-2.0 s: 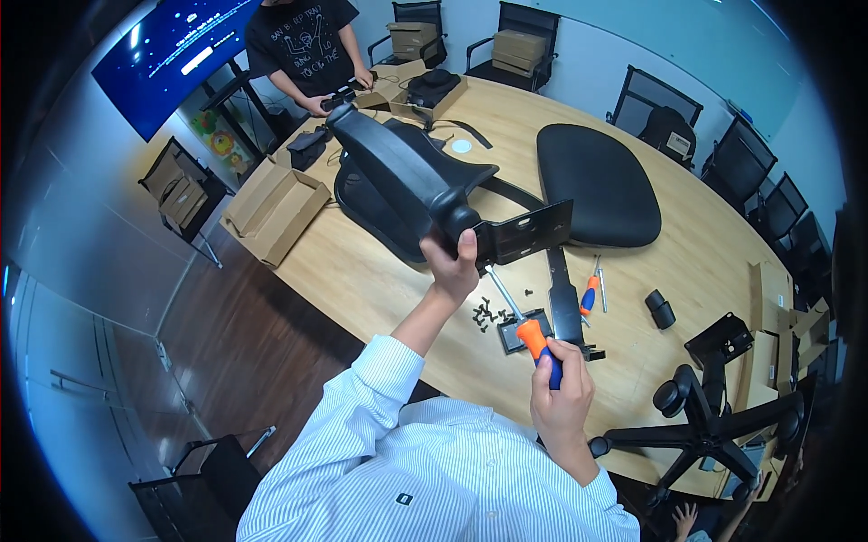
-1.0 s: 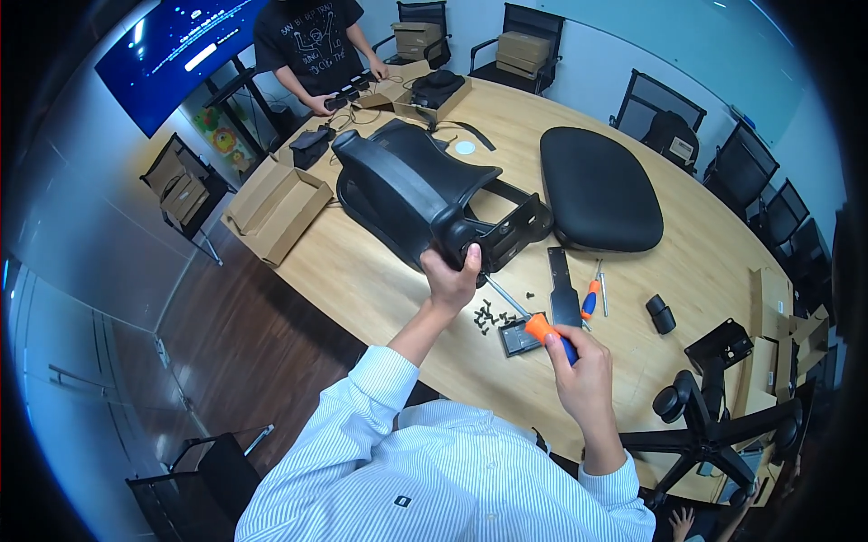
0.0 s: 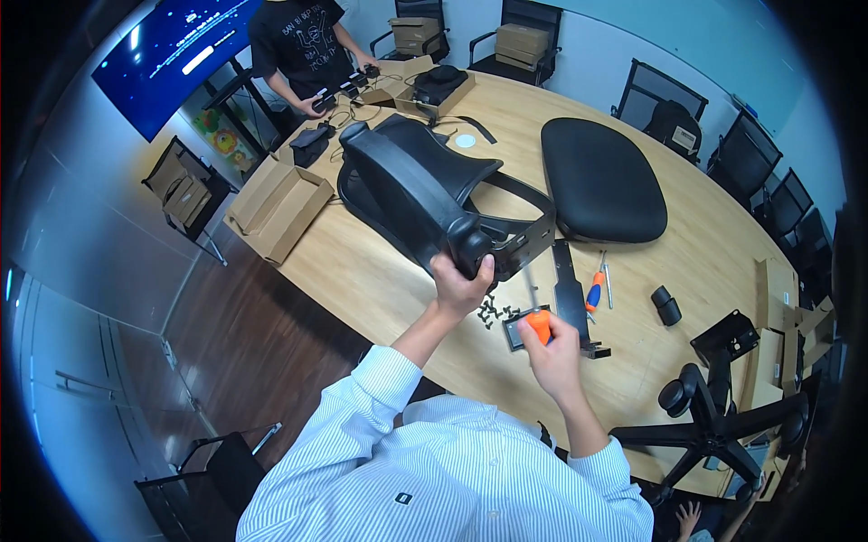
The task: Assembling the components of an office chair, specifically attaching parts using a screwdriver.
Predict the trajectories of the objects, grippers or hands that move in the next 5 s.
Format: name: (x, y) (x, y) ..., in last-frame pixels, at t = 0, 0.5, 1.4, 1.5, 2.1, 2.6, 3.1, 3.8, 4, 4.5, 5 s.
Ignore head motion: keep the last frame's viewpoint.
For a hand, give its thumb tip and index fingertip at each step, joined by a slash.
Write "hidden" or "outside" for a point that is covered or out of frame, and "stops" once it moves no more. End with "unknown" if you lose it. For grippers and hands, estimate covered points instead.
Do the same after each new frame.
orange and blue screwdriver: (537, 321) (512, 297) (522, 349) (524, 349) (523, 353) (516, 366) (512, 368) (523, 362) (542, 364) (505, 324) (511, 278)
black loop armrest: (407, 194) (412, 200) (403, 202) (405, 202) (410, 207) (421, 206) (429, 203) (429, 209) (428, 215) (414, 226) (385, 250)
black metal mounting plate: (523, 247) (528, 252) (516, 248) (516, 248) (518, 256) (522, 275) (527, 277) (529, 278) (533, 276) (522, 274) (477, 274)
left hand: (490, 256)/(479, 240) (497, 266)/(486, 254) (476, 257)/(471, 246) (479, 257)/(471, 247) (486, 264)/(473, 248) (492, 282)/(477, 254) (496, 284)/(484, 256) (497, 282)/(485, 259) (498, 282)/(486, 265) (493, 288)/(480, 266) (452, 276)/(441, 267)
right hand: (519, 321)/(528, 322) (496, 296)/(504, 296) (525, 371)/(533, 340) (527, 371)/(535, 337) (538, 359)/(524, 365) (529, 369)/(521, 377) (519, 378)/(518, 363) (511, 372)/(523, 369) (516, 356)/(521, 361) (491, 317)/(499, 321) (510, 289)/(515, 290)

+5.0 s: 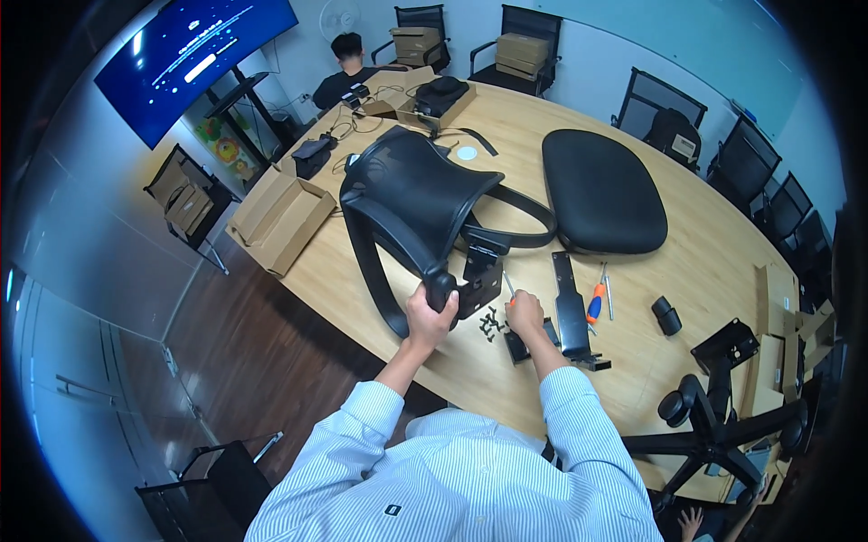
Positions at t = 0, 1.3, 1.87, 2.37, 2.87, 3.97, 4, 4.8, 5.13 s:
orange and blue screwdriver: (513, 291) (552, 311) (557, 330) (567, 332) (512, 270) (562, 269) (554, 272) (521, 406) (518, 346)
black loop armrest: (391, 268) (383, 277) (370, 272) (355, 261) (354, 265) (353, 272) stops
black metal mounting plate: (480, 290) (524, 313) (535, 318) (534, 316) (529, 311) stops
black loop armrest with metal bracket: (511, 220) (511, 220) (511, 220) (511, 220) (514, 219) (528, 227) (518, 230) (460, 225) (451, 209)
left hand: (455, 292)/(444, 283) (428, 302)/(416, 303) (423, 278)/(407, 286) (403, 259)/(386, 266) (399, 272)/(376, 263) (488, 272)/(482, 236) (500, 280)/(499, 254) (493, 249)/(500, 265) (482, 234)/(491, 252)
right hand: (512, 303)/(517, 303) (532, 307)/(540, 309) (545, 315)/(547, 319) (556, 319)/(562, 329) (525, 243)/(518, 254) (543, 237)/(553, 244) (536, 240)/(546, 248) (512, 432)/(521, 389) (523, 366)/(526, 339)

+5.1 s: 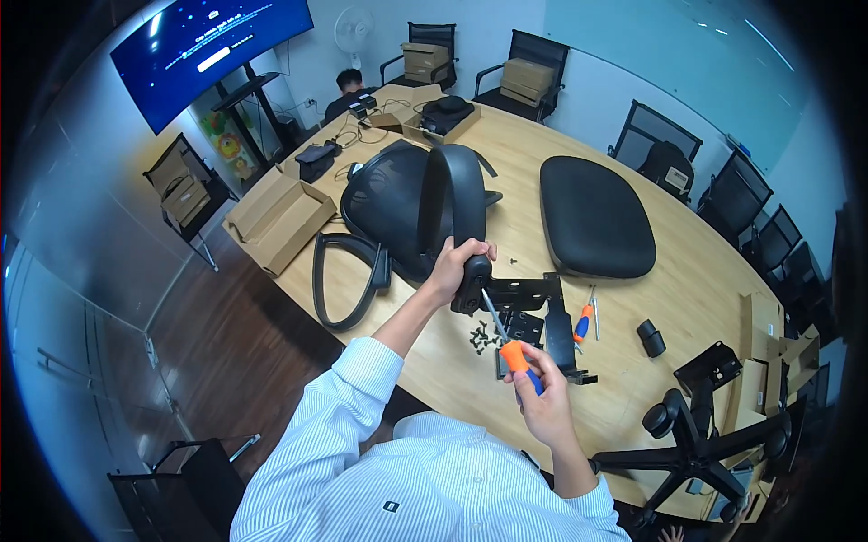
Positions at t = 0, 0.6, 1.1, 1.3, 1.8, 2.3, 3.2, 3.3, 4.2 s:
orange and blue screwdriver: (511, 352) (507, 357) (507, 355) (512, 360) (487, 394) (502, 386) (496, 389) (498, 383) (506, 389)
black loop armrest with metal bracket: (454, 220) (448, 223) (436, 221) (437, 227) (457, 235) (465, 223) (454, 226) (455, 224) (457, 232)
left hand: (482, 245)/(489, 263) (479, 254)/(485, 268) (480, 259)/(479, 270) (480, 270)/(477, 278) (496, 293)/(493, 297) (498, 286)/(493, 291) stops
right hand: (516, 370)/(519, 346) (516, 374)/(512, 352) (510, 380)/(520, 351) (512, 377)/(518, 355) (478, 399)/(479, 401) (503, 385)/(495, 393) (498, 382)/(493, 372) (490, 377)/(487, 381) (515, 371)/(488, 377)

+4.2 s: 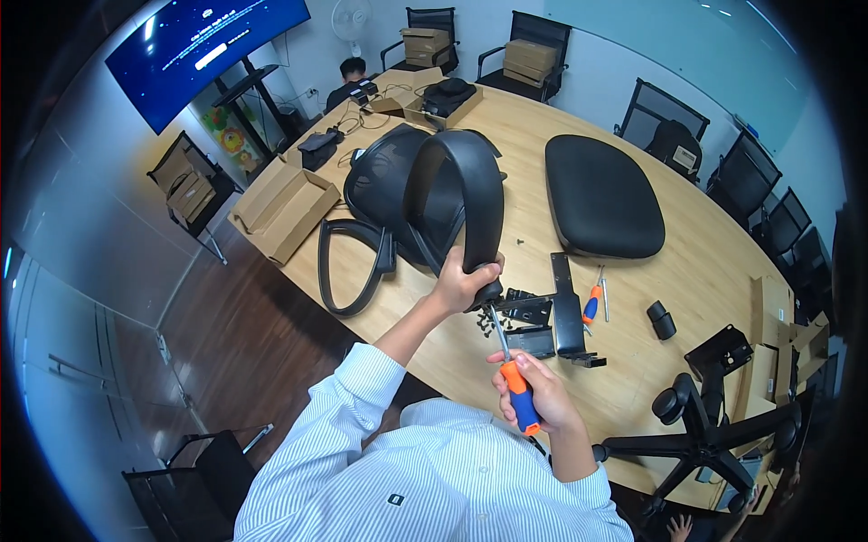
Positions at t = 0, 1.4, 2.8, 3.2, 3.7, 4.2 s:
orange and blue screwdriver: (511, 373) (505, 394) (512, 350) (504, 350) (527, 339) (516, 362)
black loop armrest with metal bracket: (458, 213) (475, 224) (467, 179) (467, 183) (460, 193) (462, 194)
left hand: (496, 267)/(494, 274) (512, 291)/(507, 292) (509, 246)/(505, 246) (508, 249)/(504, 248) (503, 249)/(500, 252) (501, 248)/(501, 255)
right hand: (520, 355)/(492, 360) (511, 408)/(488, 400) (501, 351)/(501, 355) (501, 357)/(500, 352) (514, 348)/(518, 335) (521, 362)/(500, 350)

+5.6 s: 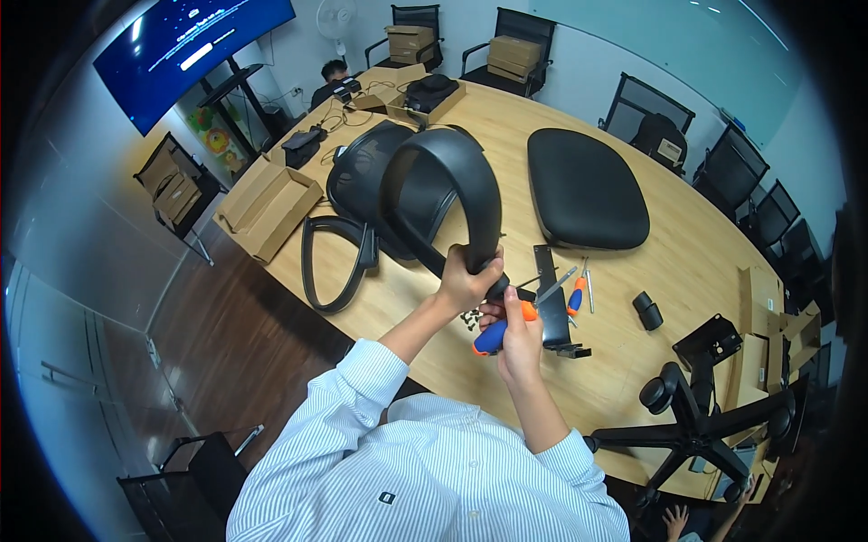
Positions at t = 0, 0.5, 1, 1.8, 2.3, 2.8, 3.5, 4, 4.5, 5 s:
orange and blue screwdriver: (522, 313) (525, 322) (522, 305) (532, 302) (533, 308) (520, 320) (515, 342) (512, 356) (486, 340) (485, 341)
black loop armrest with metal bracket: (448, 206) (444, 218) (435, 210) (429, 216) (431, 223) (430, 226) (433, 303) (422, 231) (427, 212) (416, 199)
left hand: (499, 258)/(495, 268) (500, 260)/(497, 272) (499, 247)/(497, 257) (495, 252)/(495, 262) (496, 260)/(497, 270) (487, 253)/(490, 263) (448, 227)/(461, 244) (445, 232)/(440, 222) (451, 215)/(441, 205) (454, 225)/(438, 203)
right hand: (508, 291)/(492, 299) (507, 301)/(511, 306) (497, 293)/(518, 296) (510, 286)/(526, 289) (512, 291)/(527, 294) (509, 303)/(522, 307) (489, 316)/(493, 310) (504, 365)/(502, 344) (495, 344)/(477, 334) (501, 339)/(473, 337)

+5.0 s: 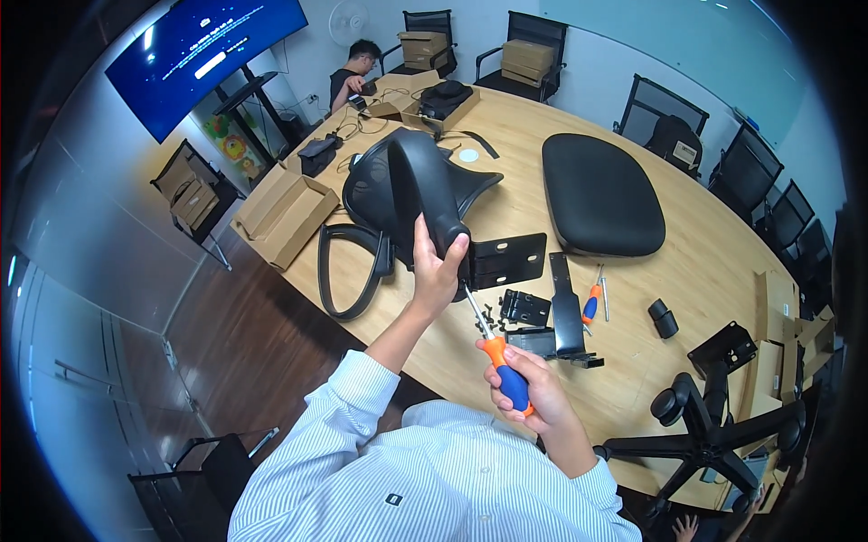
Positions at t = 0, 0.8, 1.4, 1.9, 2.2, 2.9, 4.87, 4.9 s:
orange and blue screwdriver: (495, 351) (501, 353) (491, 368) (485, 376) (489, 375) (506, 366) (509, 388) (509, 388)
black loop armrest with metal bracket: (427, 210) (430, 199) (429, 207) (429, 206) (434, 205) (443, 207) stops
left hand: (464, 235)/(449, 213) (482, 264)/(452, 228) (480, 270)/(450, 230) (484, 281)/(452, 236) (495, 283)/(459, 233) (502, 290)/(469, 238) (502, 297)/(470, 246) (502, 297)/(471, 247)
right hand: (511, 350)/(483, 347) (508, 355)/(495, 358) (492, 374)/(483, 381) (488, 379)/(481, 392) (476, 373)/(478, 385) (492, 366)/(511, 360) (518, 380)/(494, 399) (515, 380)/(489, 400)

